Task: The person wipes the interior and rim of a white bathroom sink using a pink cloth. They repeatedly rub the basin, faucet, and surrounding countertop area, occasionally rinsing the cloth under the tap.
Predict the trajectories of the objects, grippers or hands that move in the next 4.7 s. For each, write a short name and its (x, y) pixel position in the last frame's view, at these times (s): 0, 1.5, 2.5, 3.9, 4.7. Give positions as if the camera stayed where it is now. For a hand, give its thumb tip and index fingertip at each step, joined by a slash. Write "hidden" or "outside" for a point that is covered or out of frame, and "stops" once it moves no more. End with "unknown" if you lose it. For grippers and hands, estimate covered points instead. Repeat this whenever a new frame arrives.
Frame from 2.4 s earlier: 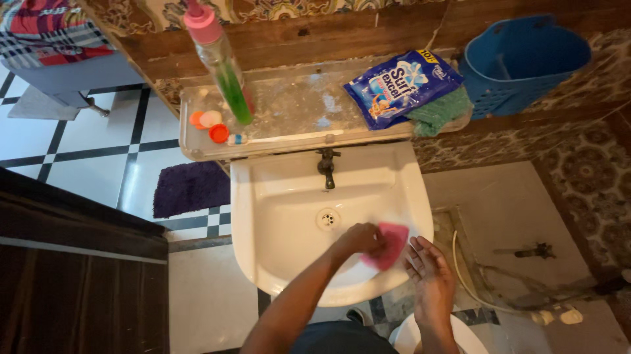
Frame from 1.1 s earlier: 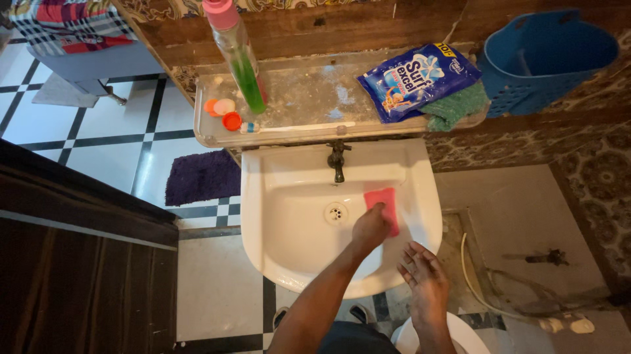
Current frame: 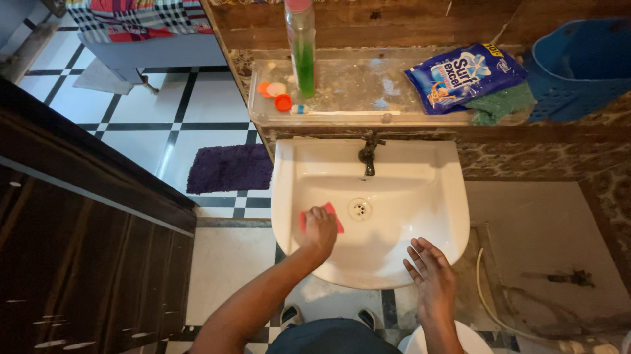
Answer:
pink cloth: (323, 218) (328, 160) (344, 157) (319, 149) (304, 145)
left hand: (326, 227)/(322, 220) (322, 177)/(322, 155) (344, 165)/(334, 154) (325, 159)/(319, 140) (313, 163)/(307, 143)
right hand: (427, 252)/(421, 243) (428, 239)/(421, 231) (418, 229)/(413, 220) (405, 215)/(398, 207) (407, 205)/(395, 194)

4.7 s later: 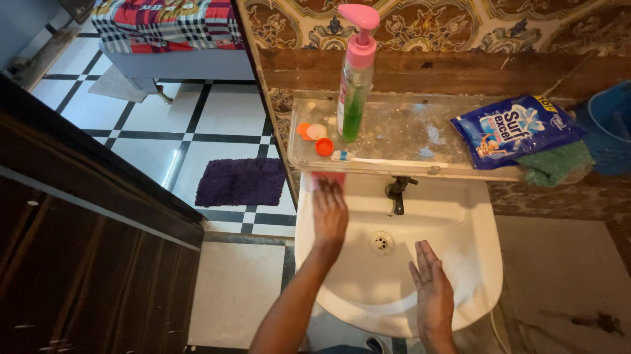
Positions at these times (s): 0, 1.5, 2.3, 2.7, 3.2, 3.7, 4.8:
pink cloth: (328, 183) (297, 202) (298, 206) (289, 216) (292, 221) (293, 218) (312, 270)
left hand: (336, 202)/(331, 181) (322, 221)/(302, 196) (322, 227)/(302, 199) (311, 236)/(289, 208) (316, 243)/(292, 216) (315, 239)/(299, 212) (345, 291)/(319, 264)
right hand: (440, 262)/(425, 245) (395, 260)/(382, 249) (381, 302)/(373, 286) (372, 309)/(365, 295) (368, 308)/(364, 291) (372, 300)/(366, 286) (375, 291)/(366, 280)

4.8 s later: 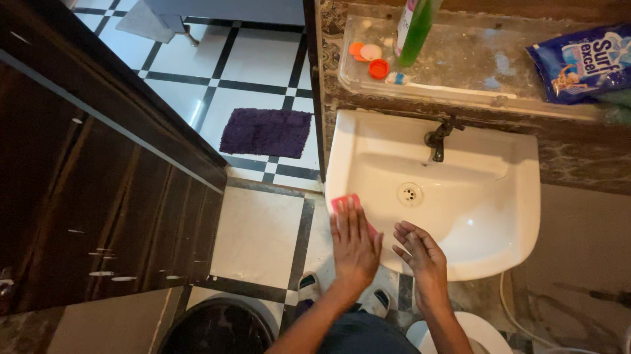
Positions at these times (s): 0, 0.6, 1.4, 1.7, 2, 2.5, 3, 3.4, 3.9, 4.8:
pink cloth: (350, 210) (366, 232) (432, 256) (420, 255) (429, 252) (443, 245) (441, 213) (430, 201) (433, 191) (463, 179)
left hand: (382, 233)/(357, 205) (383, 252)/(373, 228) (457, 284)/(448, 252) (436, 283)/(432, 251) (449, 278)/(441, 252) (450, 232)/(438, 226) (450, 206)/(435, 202) (439, 205)/(430, 181) (438, 184)/(440, 175) (477, 164)/(463, 188)
right hand: (413, 235)/(404, 225) (445, 243)/(436, 232) (500, 279)/(490, 263) (510, 288)/(501, 273) (514, 290)/(506, 275) (524, 294)/(516, 280) (519, 293)/(511, 278) (516, 289)/(506, 275) (511, 290)/(500, 275) (521, 299)/(509, 283)

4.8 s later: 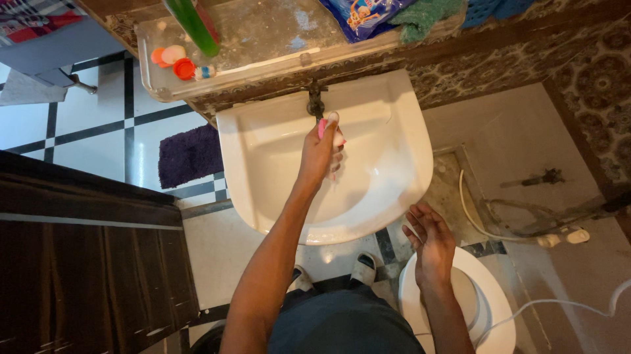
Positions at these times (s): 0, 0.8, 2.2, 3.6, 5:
pink cloth: (330, 133) (319, 159) (319, 115) (331, 133) (334, 152)
left hand: (333, 114)/(336, 140) (316, 138)/(319, 127) (326, 105)/(328, 125) (337, 117)/(338, 142) (344, 145)/(340, 157)
right hand: (430, 216)/(421, 206) (426, 218)/(418, 208) (423, 217)/(416, 207) (428, 219)/(421, 208) (406, 212)/(398, 203)

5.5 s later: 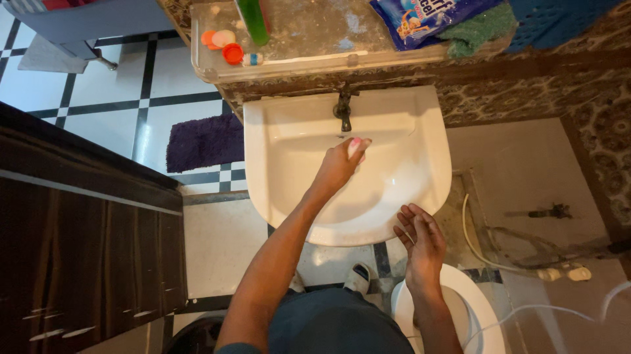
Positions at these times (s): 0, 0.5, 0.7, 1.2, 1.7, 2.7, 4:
pink cloth: (355, 148) (346, 166) (344, 180) (335, 232) (378, 222) (401, 212) (438, 111)
left hand: (368, 142)/(363, 144) (354, 173)/(348, 158) (341, 183)/(337, 168) (335, 263)/(333, 220) (386, 247)/(382, 211) (404, 239)/(409, 210) (454, 140)/(455, 111)
right hand: (421, 218)/(413, 208) (421, 216)/(412, 206) (417, 216)/(409, 207) (418, 222)/(410, 211) (450, 229)/(446, 218) (482, 215)/(476, 206) (495, 214)/(489, 206)

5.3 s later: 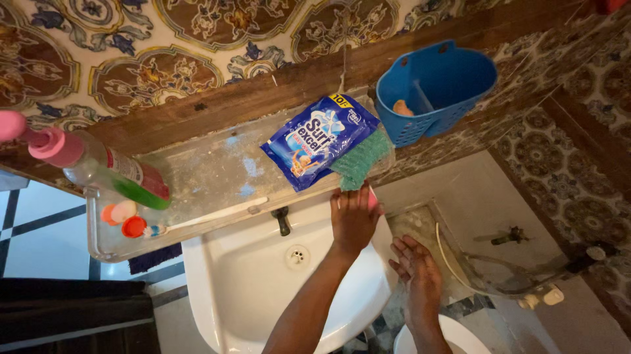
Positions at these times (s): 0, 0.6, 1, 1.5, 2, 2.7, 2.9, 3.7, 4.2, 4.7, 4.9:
pink cloth: (368, 200) (328, 213) (303, 222) (297, 226) (345, 206) (364, 210) (375, 231) (377, 238) (383, 285) (349, 321) (346, 321)
left hand: (382, 206)/(364, 182) (358, 206)/(347, 190) (334, 215)/(321, 191) (333, 220)/(314, 196) (369, 221)/(365, 196) (384, 239)/(386, 214) (391, 270)/(393, 237) (403, 264)/(388, 232) (414, 313)/(393, 274) (388, 330)/(358, 299) (386, 329)/(357, 302)
right hand: (419, 248)/(407, 239) (412, 251)/(400, 241) (399, 244)/(387, 236) (411, 254)/(403, 245) (417, 262)/(408, 254) (427, 273)/(415, 261) (429, 276)/(420, 261) (440, 310)/(423, 285) (459, 329)/(438, 304) (448, 338)/(426, 316) (422, 329)/(401, 308)

